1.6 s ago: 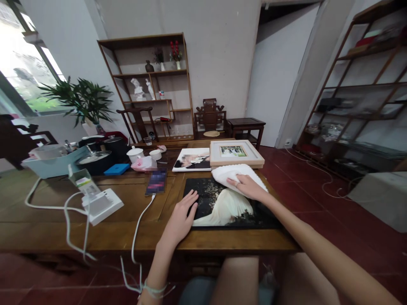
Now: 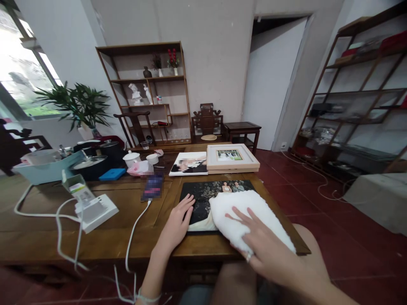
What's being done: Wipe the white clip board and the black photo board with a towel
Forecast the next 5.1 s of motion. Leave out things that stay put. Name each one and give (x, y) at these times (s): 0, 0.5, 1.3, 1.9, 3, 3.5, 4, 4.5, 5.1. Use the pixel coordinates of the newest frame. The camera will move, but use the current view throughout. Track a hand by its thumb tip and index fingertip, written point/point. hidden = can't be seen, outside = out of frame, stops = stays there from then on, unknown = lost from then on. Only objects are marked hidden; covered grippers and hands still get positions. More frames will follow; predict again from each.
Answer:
white towel: (248, 222) (252, 190) (244, 184) (254, 226) (233, 198) (227, 206) (242, 189) (237, 223) (229, 200)
right hand: (243, 247)/(241, 251) (244, 201)/(242, 203) (233, 189)/(238, 195) (258, 260)/(251, 264) (224, 213)/(227, 214) (221, 230)/(217, 229) (234, 199)/(235, 201) (246, 256)/(239, 262) (219, 220)/(215, 217)

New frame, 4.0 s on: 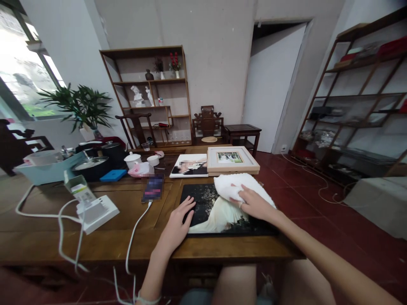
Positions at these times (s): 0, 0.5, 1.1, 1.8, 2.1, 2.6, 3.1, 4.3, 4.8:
white towel: (243, 191) (237, 226) (230, 203) (225, 189) (228, 219) (229, 190) (219, 221) (241, 185) (257, 226)
left hand: (194, 212)/(199, 204) (194, 212)/(200, 204) (193, 212)/(199, 204) (193, 212)/(199, 204) (193, 211)/(200, 205) (193, 211)/(199, 204) (191, 210)/(192, 193) (197, 215)/(201, 204) (197, 214)/(201, 204)
right hand: (235, 202)/(236, 204) (247, 260)/(240, 265) (219, 223)/(215, 220) (215, 201)/(211, 198) (216, 250)/(213, 245) (216, 200)/(215, 199) (216, 253)/(209, 252) (232, 190)/(231, 192) (258, 252)/(254, 257)

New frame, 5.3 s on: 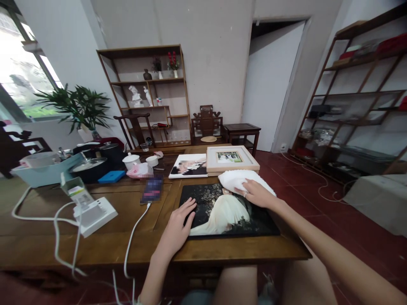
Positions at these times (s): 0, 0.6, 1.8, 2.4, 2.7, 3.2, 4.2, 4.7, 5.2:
white towel: (246, 185) (264, 228) (247, 207) (245, 203) (249, 227) (238, 187) (228, 186) (233, 236) (220, 186)
right hand: (238, 190)/(242, 195) (266, 255)/(267, 262) (242, 224)/(242, 230) (236, 218)/(234, 222) (251, 257)/(247, 264) (228, 196)/(227, 199) (219, 195)/(218, 196) (224, 273)/(219, 267) (211, 195)/(209, 195)

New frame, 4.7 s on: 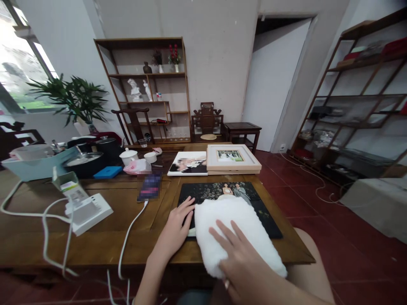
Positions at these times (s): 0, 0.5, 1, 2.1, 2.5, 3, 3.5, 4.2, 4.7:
white towel: (234, 237) (221, 185) (229, 232) (219, 223) (227, 194) (204, 184) (250, 188) (249, 189) (261, 202)
left hand: (193, 213)/(200, 207) (192, 214)/(199, 205) (192, 213)/(199, 204) (192, 214)/(191, 193) (194, 213)/(197, 199) (194, 213)/(198, 201) unknown
right hand: (224, 277)/(219, 270) (211, 195)/(209, 194) (211, 267)/(210, 258) (223, 258)/(217, 259) (218, 204)/(221, 208) (198, 194)/(199, 195) (243, 196)/(243, 202) (241, 195)/(246, 202) (251, 212)/(255, 220)

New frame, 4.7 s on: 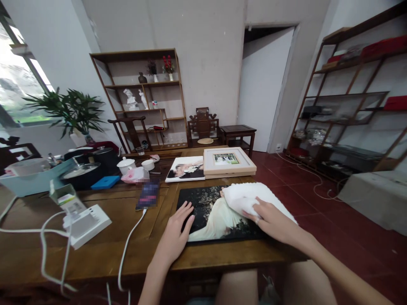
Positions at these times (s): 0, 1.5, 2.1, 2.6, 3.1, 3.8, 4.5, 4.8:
white towel: (257, 203) (246, 214) (245, 218) (230, 191) (235, 234) (223, 193) (227, 209) (224, 194)
right hand: (248, 213)/(252, 221) (242, 233)/(242, 239) (236, 239)/(233, 242) (220, 203)/(221, 205) (226, 263)/(220, 261) (210, 204)/(207, 202) (216, 225)/(211, 221) (209, 204)/(206, 200)

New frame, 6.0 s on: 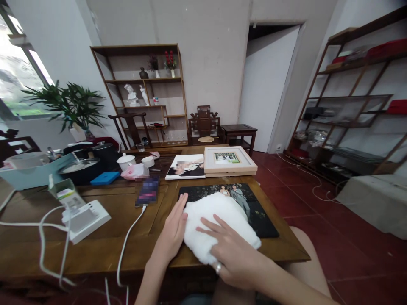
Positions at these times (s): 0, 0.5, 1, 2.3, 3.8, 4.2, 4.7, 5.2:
white towel: (218, 226) (236, 192) (221, 188) (256, 204) (236, 187) (228, 235) (225, 191) (243, 216)
left hand: (187, 214)/(188, 196) (192, 217)/(197, 205) (192, 217)/(196, 206) (191, 216)/(194, 207) (191, 216)/(195, 207) (190, 215)/(194, 206) (189, 213)/(191, 198) (192, 215)/(196, 204)
right hand: (214, 264)/(208, 262) (222, 195)/(225, 202) (210, 194)/(215, 200) (249, 218)/(252, 226) (224, 192)/(225, 196) (219, 272)/(214, 267) (210, 201)/(211, 202) (244, 235)/(248, 241)

